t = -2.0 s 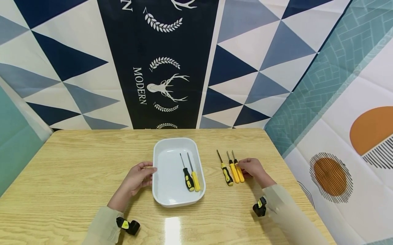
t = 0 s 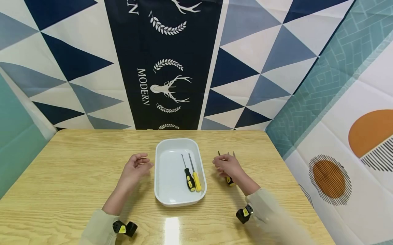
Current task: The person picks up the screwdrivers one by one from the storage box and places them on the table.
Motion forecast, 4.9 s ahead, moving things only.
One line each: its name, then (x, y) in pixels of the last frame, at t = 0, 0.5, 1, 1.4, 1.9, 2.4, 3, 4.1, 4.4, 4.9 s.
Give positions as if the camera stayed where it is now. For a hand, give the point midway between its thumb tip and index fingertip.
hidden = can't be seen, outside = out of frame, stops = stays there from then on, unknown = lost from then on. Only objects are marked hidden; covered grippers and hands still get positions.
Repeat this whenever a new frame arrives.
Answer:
left hand: (156, 159) (172, 159) (186, 165) (191, 167) (194, 169) (194, 172) (194, 175) (196, 177) (196, 177) (192, 175)
right hand: (220, 160) (211, 161) (208, 162) stops

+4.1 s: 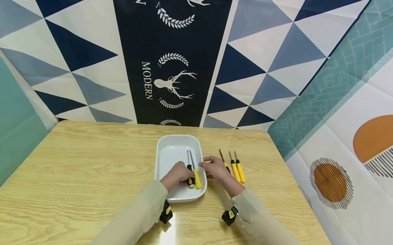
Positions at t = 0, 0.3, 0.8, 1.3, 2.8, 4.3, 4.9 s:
black-handled screwdriver with yellow accents: (190, 171) (191, 172) (188, 170) (183, 162) (169, 159) (135, 170) (132, 171)
left hand: (196, 174) (197, 175) (193, 172) (194, 169) (178, 163) (142, 173) (139, 173)

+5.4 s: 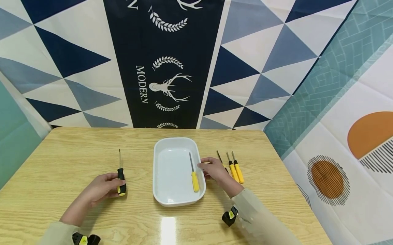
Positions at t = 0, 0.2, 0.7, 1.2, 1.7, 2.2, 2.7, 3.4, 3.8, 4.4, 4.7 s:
black-handled screwdriver with yellow accents: (121, 176) (118, 176) (117, 177) (114, 179) stops
left hand: (128, 178) (126, 179) (125, 180) (122, 182) (122, 182) (122, 182) (123, 183) (119, 182) (117, 180) (117, 175) (124, 171)

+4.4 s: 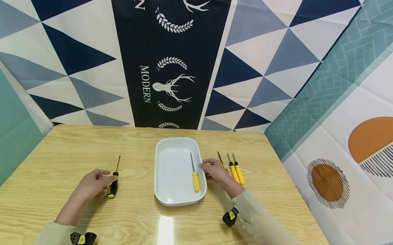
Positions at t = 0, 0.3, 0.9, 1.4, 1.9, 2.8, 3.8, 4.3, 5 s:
left hand: (120, 174) (127, 170) (154, 163) (179, 167) (192, 171) (202, 177) stops

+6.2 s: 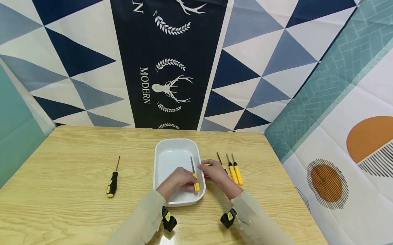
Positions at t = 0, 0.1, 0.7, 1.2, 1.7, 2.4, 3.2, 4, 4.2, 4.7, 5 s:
all-yellow-handled screwdriver: (195, 176) (195, 176) (190, 171) (188, 165) (187, 164) (182, 164) (175, 164) (146, 165) (143, 167) (139, 168) (139, 169)
left hand: (203, 180) (202, 179) (197, 173) (195, 168) (194, 167) (189, 168) (182, 167) (153, 168) (149, 169) (146, 171) (145, 172)

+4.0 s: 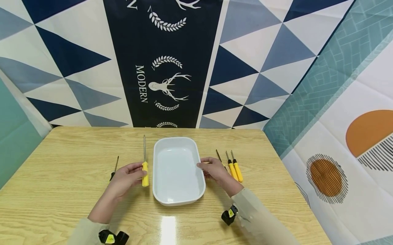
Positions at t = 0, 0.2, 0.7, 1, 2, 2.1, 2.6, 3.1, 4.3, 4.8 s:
all-yellow-handled screwdriver: (145, 165) (142, 167) (138, 168) (137, 169) (135, 174) stops
left hand: (152, 168) (148, 169) (145, 171) (144, 171) (142, 175) (142, 176) (141, 176) (142, 176) (138, 177) (137, 176)

